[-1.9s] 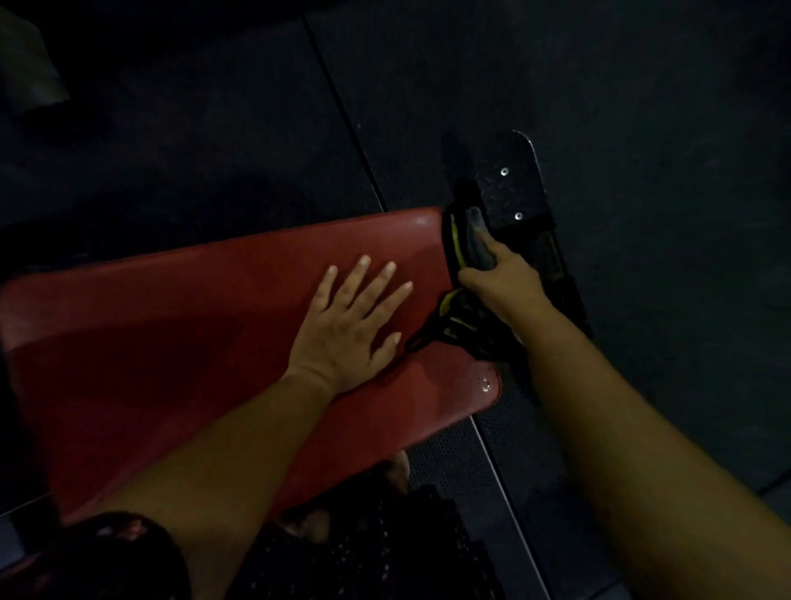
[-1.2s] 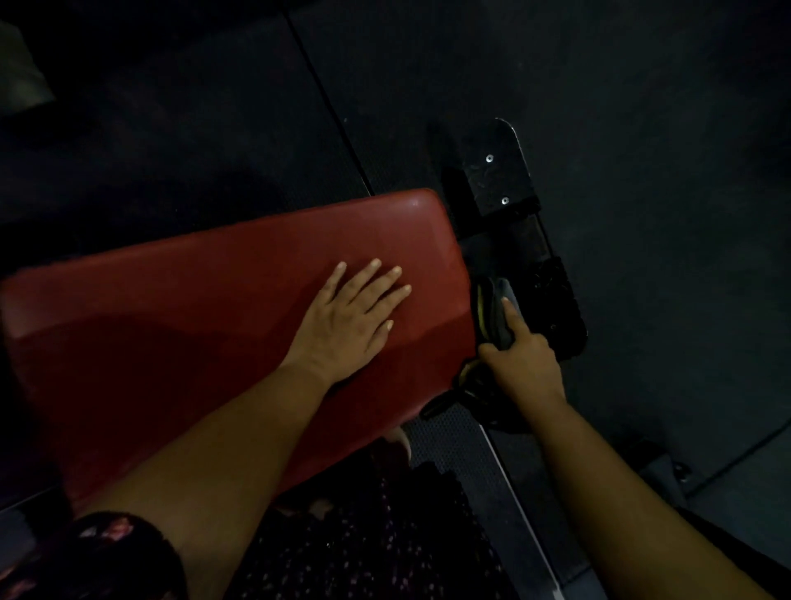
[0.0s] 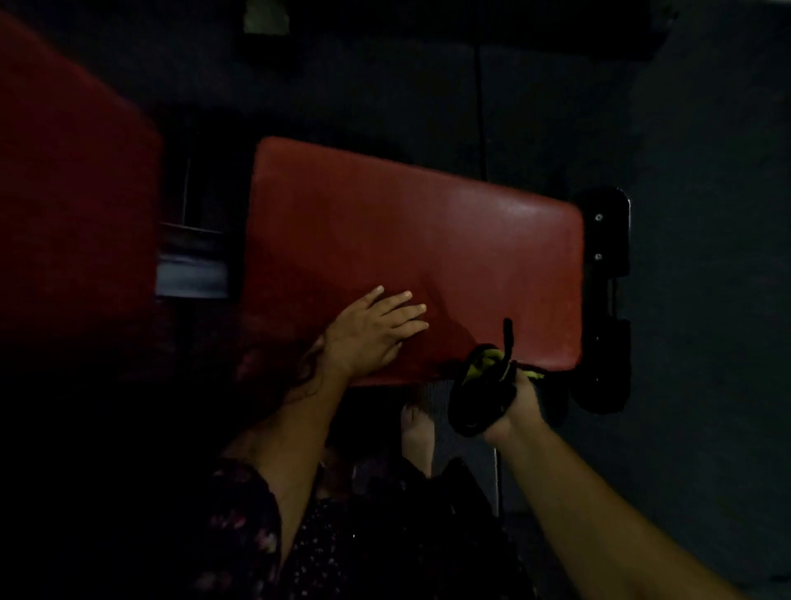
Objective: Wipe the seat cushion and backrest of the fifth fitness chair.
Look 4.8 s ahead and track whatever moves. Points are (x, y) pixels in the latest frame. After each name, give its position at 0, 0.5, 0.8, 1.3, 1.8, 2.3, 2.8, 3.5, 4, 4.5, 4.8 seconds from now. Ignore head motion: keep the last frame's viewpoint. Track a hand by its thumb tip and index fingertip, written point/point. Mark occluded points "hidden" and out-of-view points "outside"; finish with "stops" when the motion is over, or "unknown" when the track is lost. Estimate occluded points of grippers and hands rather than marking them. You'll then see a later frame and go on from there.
gray and yellow cleaning cloth: (484, 388) (418, 430) (370, 450) (265, 440) hidden hidden hidden hidden hidden hidden hidden
left hand: (394, 351)/(408, 337) (356, 331)/(361, 291) (279, 362)/(261, 321) (73, 484)/(80, 404) unknown
right hand: (509, 366)/(492, 367) (407, 382)/(394, 405) (351, 451)/(347, 431) (295, 458)/(199, 372) unknown

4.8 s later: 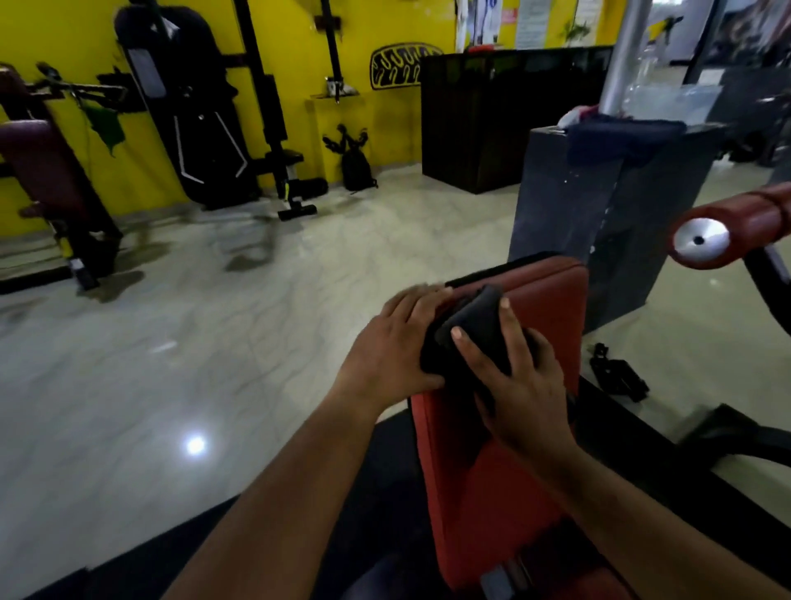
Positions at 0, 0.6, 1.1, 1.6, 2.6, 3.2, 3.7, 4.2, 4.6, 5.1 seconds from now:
gray and yellow cleaning cloth: (476, 340) (469, 343) (529, 321) (582, 331) (487, 422) (570, 384) (499, 435) (481, 472) (549, 434) (571, 451)
left hand: (444, 374)/(450, 283) (452, 377)/(427, 293) (472, 373)/(474, 294) (496, 326)/(511, 279) (491, 339)/(514, 311) (503, 368)/(531, 349) (502, 367)/(530, 348) (516, 394)/(540, 371) (518, 402)/(540, 376) (517, 409)/(537, 376)
right hand: (471, 375)/(462, 321) (475, 374)/(434, 347) (540, 340)/(509, 312) (544, 358)/(581, 300) (498, 439)/(452, 423) (550, 416)/(573, 367) (469, 479)/(488, 422) (491, 501)/(453, 485) (556, 449)/(533, 434) (539, 470)/(589, 426)

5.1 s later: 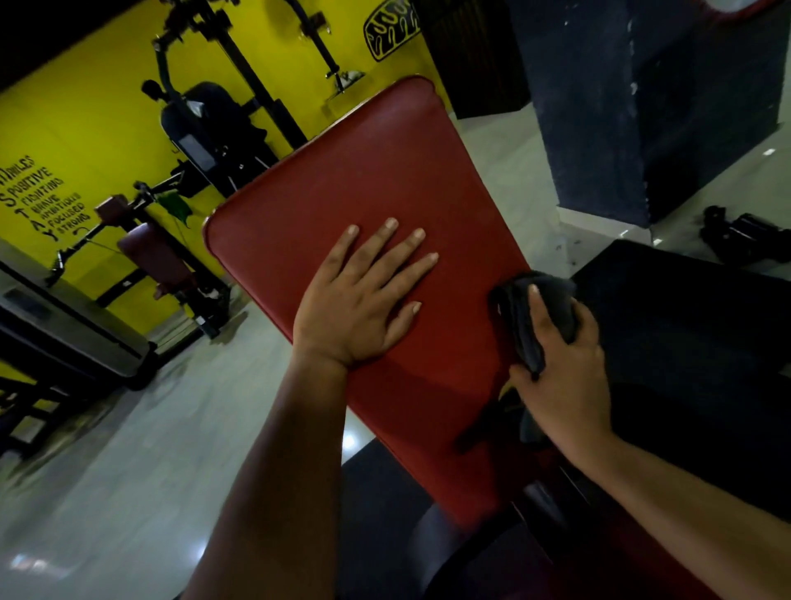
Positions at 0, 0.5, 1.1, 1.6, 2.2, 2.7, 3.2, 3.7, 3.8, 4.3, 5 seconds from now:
gray and yellow cleaning cloth: (531, 328) (420, 396) (452, 411) (557, 338) (452, 451) (479, 461) (582, 388) (498, 483) (480, 489) (540, 464) (581, 442)
left hand: (415, 293)/(424, 243) (414, 293)/(423, 244) (421, 304)/(423, 246) (433, 331)/(443, 273) (432, 329)/(440, 274) (433, 334)/(438, 278) (449, 373)/(439, 319) stops
right hand: (506, 365)/(536, 285) (398, 468)/(393, 377) (467, 433)/(421, 421) (552, 396)/(535, 318) (425, 517)/(428, 425) (513, 493)/(454, 478) (581, 441)/(562, 369) (462, 541)/(478, 446) (475, 563)/(452, 477) (565, 492)/(510, 478) (548, 472)/(599, 408)

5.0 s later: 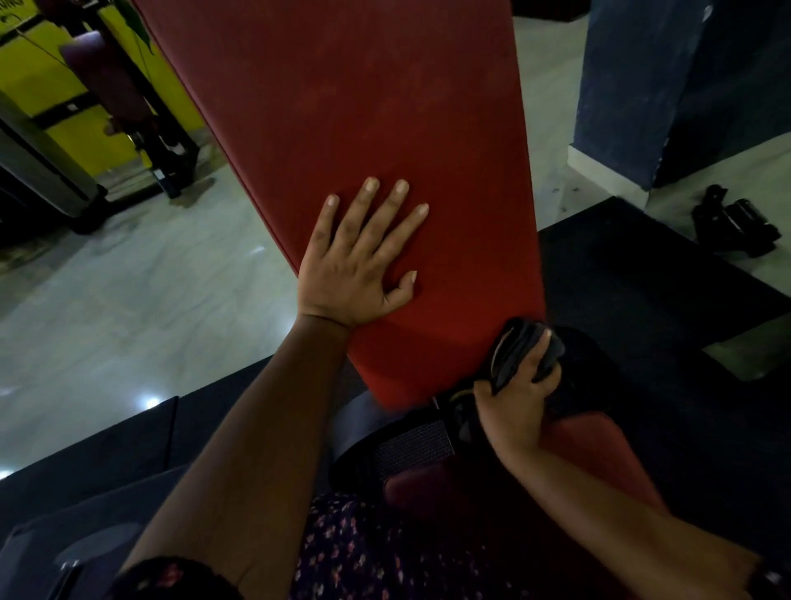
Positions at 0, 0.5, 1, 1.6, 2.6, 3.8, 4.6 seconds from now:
gray and yellow cleaning cloth: (517, 361) (439, 413) (568, 342) (543, 311) (521, 82) outside outside
left hand: (415, 262)/(412, 198) (411, 261)/(412, 198) (414, 177)/(443, 102) (408, 159)/(414, 72) (383, 130)/(340, 30) (346, 125)/(278, 47) (340, 143)/(277, 73)
right hand: (477, 381)/(544, 334) (421, 451)/(412, 397) (565, 324)/(579, 280) (541, 285)/(550, 242) (511, 8)/outside outside outside

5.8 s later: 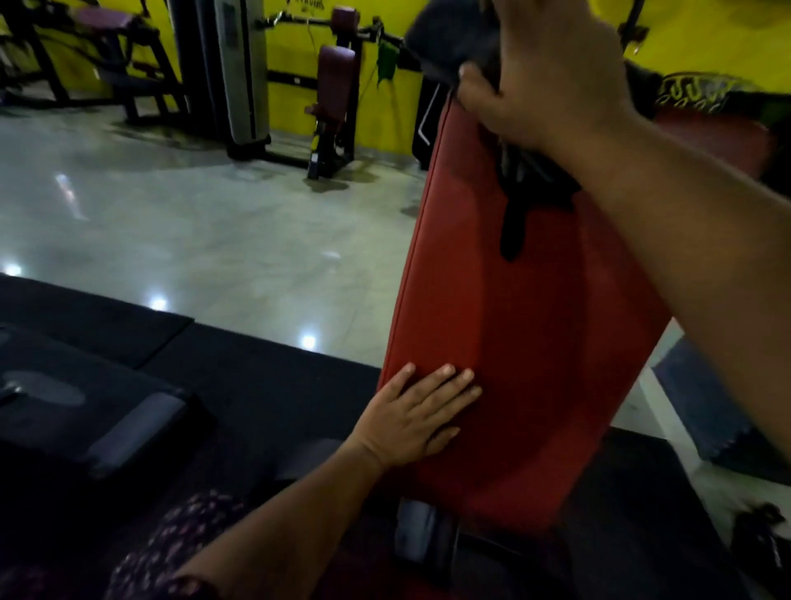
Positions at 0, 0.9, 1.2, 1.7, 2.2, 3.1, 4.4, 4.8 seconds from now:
gray and yellow cleaning cloth: (482, 74) (398, 232) (380, 292) (398, 227) (446, 210) (373, 417) (480, 584) (391, 546)
left hand: (458, 416)/(475, 377) (464, 435)/(472, 379) (465, 435)/(473, 377) (458, 431)/(474, 377) (422, 146)/(410, 76) (510, 273)/(537, 213) (489, 373)/(512, 322) (489, 375)/(513, 322)
right hand: (469, 69)/(483, 2) (412, 257)/(397, 250) (386, 313)/(372, 306) (413, 260)/(399, 256) (428, 255)/(400, 222) (372, 453)/(361, 431) outside/(472, 572) (386, 585)/(373, 532)

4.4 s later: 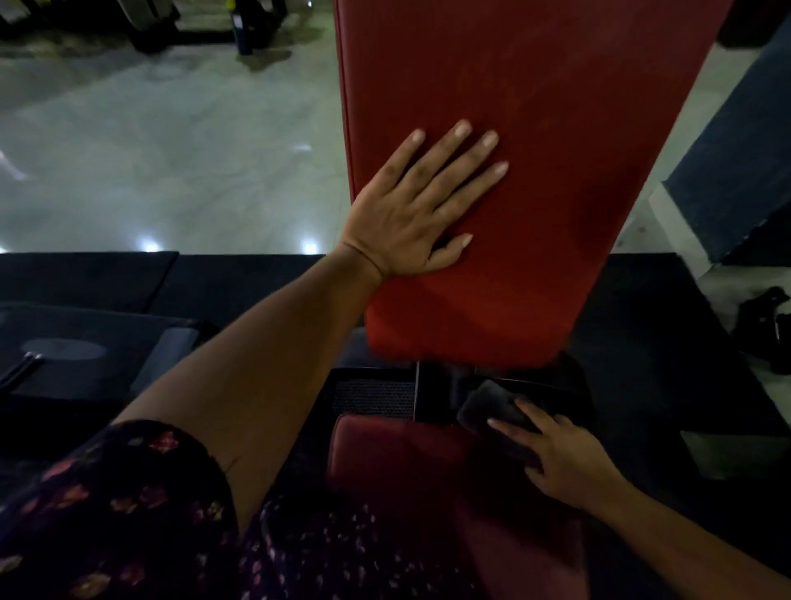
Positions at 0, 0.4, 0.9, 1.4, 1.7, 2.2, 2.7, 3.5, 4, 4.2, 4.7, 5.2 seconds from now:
gray and yellow cleaning cloth: (497, 414) (411, 403) (405, 401) (501, 406) (533, 411) (499, 399) (468, 412) (385, 348) (321, 168) (377, 139) outside hidden
left hand: (471, 219)/(488, 147) (471, 220)/(489, 147) (469, 217)/(488, 148) (472, 222)/(492, 152) (467, 223)/(486, 157) (449, 265)/(468, 210) (453, 274)/(484, 228) (260, 186)/(337, 134) (109, 48)/(216, 22) outside outside unknown
right hand: (521, 461)/(488, 407) (412, 434)/(392, 396) (425, 426)/(391, 409) (529, 442)/(504, 410) (544, 448)/(528, 412) (492, 434)/(497, 393) (448, 435)/(451, 400) (386, 378)/(405, 315) (335, 146)/(357, 139) (380, 111)/(406, 112) outside unknown

